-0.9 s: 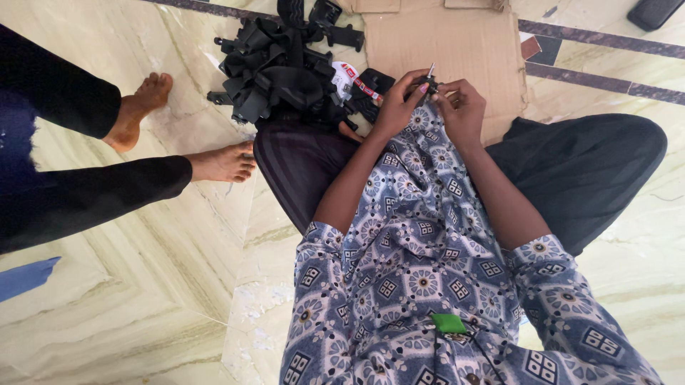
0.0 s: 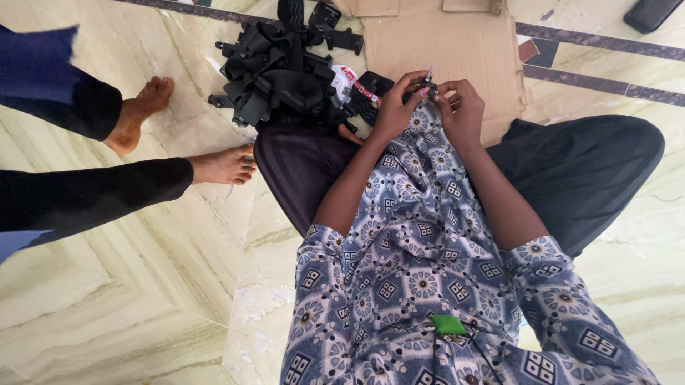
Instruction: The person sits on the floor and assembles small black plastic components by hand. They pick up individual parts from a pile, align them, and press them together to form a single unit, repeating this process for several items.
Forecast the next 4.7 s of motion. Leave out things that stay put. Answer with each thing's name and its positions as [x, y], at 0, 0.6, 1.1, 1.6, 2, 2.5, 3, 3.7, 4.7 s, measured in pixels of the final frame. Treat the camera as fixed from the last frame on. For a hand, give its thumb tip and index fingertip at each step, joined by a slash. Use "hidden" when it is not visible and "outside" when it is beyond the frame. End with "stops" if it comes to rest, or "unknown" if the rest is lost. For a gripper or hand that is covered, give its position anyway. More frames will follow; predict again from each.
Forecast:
right hand: [436, 96]/[442, 91] [443, 93]/[443, 93] [449, 87]/[444, 105] [442, 91]/[443, 93] [443, 91]/[445, 88] [442, 94]/[445, 91] [443, 94]/[446, 89] [443, 94]/[444, 98] [438, 101]/[441, 95]

